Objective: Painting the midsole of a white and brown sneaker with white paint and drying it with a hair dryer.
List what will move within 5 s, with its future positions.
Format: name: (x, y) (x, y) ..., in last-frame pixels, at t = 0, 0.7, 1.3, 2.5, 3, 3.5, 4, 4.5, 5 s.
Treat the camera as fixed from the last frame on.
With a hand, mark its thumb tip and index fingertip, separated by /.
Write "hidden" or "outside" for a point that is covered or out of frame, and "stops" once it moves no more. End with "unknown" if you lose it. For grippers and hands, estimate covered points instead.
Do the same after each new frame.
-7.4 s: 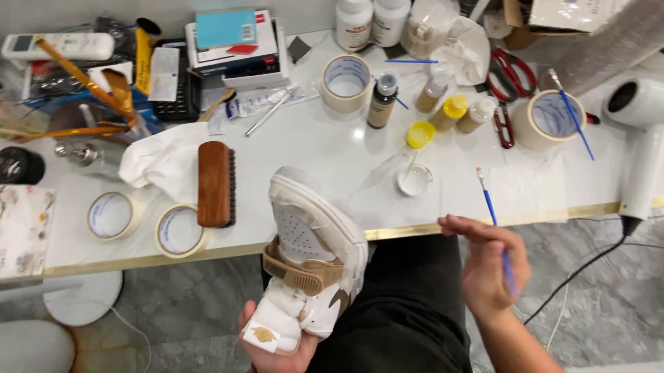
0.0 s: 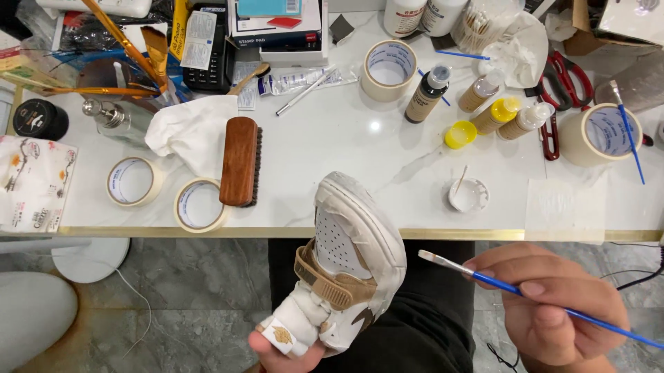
blue-handled paintbrush: (539, 296) (479, 308) (481, 306) (476, 314) (478, 315) (468, 312) (467, 324) (460, 313) (466, 316)
left hand: outside/(317, 333) (236, 322)/(307, 281) (235, 324)/(306, 281) (227, 312)/(295, 276) (229, 313)/(299, 277) (233, 316)/(300, 284) (232, 318)/(301, 288) (235, 325)/(305, 290) (241, 331)/(311, 291)
right hand: (547, 301)/(535, 279) (467, 316)/(471, 288) (467, 304)/(468, 284) (466, 316)/(472, 298) (472, 314)/(474, 301) (460, 311)/(462, 293) (465, 328)/(468, 312) (452, 315)/(461, 293) (463, 319)/(468, 302)

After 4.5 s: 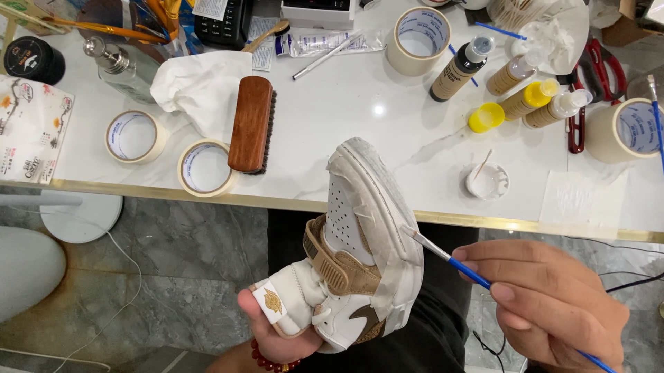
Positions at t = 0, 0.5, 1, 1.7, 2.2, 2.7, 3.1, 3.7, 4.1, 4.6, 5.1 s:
white and brown sneaker: (359, 252) (361, 253) (355, 254) (359, 257) (354, 256) (355, 255) (354, 254) (357, 256) (357, 255) (358, 253) (340, 250)
blue-handled paintbrush: (503, 296) (509, 300) (517, 297) (519, 318) (520, 334) (500, 333) (504, 345) (527, 315) (523, 331) (523, 310) (615, 213)
left hand: (241, 294)/(315, 266) (246, 301)/(319, 267) (242, 300)/(315, 265) (246, 297)/(316, 265) (243, 289)/(318, 260) (237, 287)/(315, 260) (237, 288)/(315, 260) (236, 287)/(314, 258) (237, 289)/(315, 260) (239, 292)/(314, 264) (230, 298)/(298, 265)
right hand: (493, 298)/(506, 276) (505, 303)/(513, 286) (511, 298)/(516, 281) (518, 324)/(517, 303) (511, 348)/(515, 321) (476, 336)/(493, 323) (473, 341)/(487, 326) (536, 333)/(527, 305) (513, 343)/(518, 315) (511, 319)/(518, 297) (602, 191)/(593, 192)

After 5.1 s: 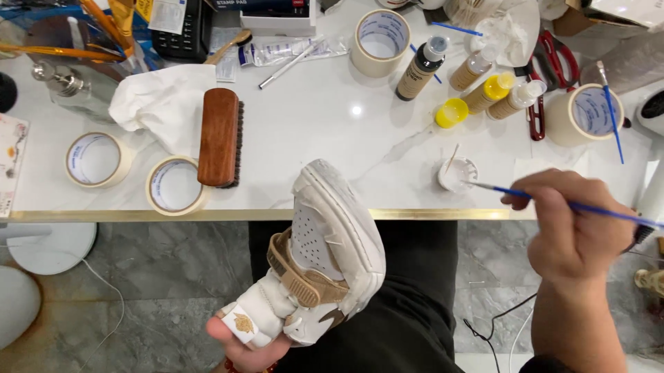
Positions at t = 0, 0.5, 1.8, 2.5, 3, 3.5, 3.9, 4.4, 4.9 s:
white and brown sneaker: (320, 259) (320, 257) (343, 260) hidden hidden (340, 261) (339, 258) (335, 256) (336, 251)
blue-handled paintbrush: (565, 204) (504, 162) (537, 278) (512, 281) (507, 281) (488, 291) (487, 296) (469, 295) (473, 304)
left hand: (209, 320)/(279, 278) (216, 323)/(283, 277) (229, 329)/(297, 282) unknown
right hand: (552, 184)/(546, 185) (487, 155)/(488, 163) (589, 284)/(559, 263) (530, 280)/(511, 263) (517, 283)/(500, 273) (500, 294)/(492, 279) (475, 289)/(483, 285) (475, 299)/(471, 282) (472, 301)/(480, 287)

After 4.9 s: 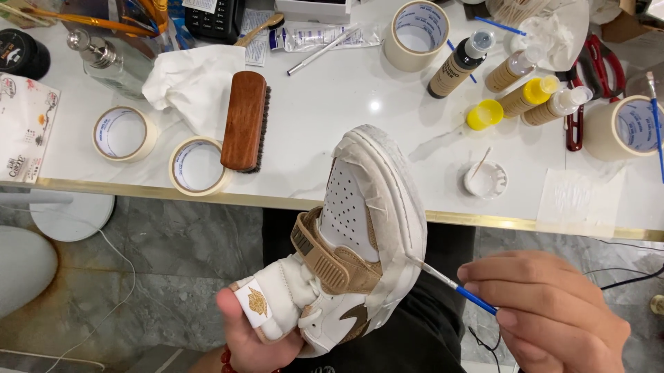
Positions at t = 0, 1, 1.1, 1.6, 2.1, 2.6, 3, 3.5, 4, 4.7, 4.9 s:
white and brown sneaker: (353, 247) (347, 240) (346, 241) (345, 240) (345, 240) (347, 243) (351, 248) (352, 250) (351, 256) (351, 261) (357, 261)
blue-handled paintbrush: (501, 316) (506, 307) (498, 306) (497, 316) (493, 318) (501, 322) (558, 271) (565, 308) (591, 309) (617, 289) (623, 303)
left hand: (219, 294)/(298, 262) (213, 283)/(296, 254) (213, 282)/(296, 254) (211, 284)/(292, 254) (211, 285)/(292, 255) (213, 287)/(293, 259) (220, 286)/(299, 258) (221, 283)/(299, 256) (222, 286)/(291, 258) (227, 291)/(292, 259) (233, 289)/(296, 259)
right hand: (501, 312)/(510, 299) (508, 312)/(514, 295) (506, 313)/(505, 297) (484, 312)/(496, 302) (471, 313)/(490, 305) (495, 325)/(506, 305) (539, 264)/(529, 250) (528, 302)/(523, 286) (562, 319)/(539, 294) (628, 290)/(589, 269) (585, 294)/(565, 279)

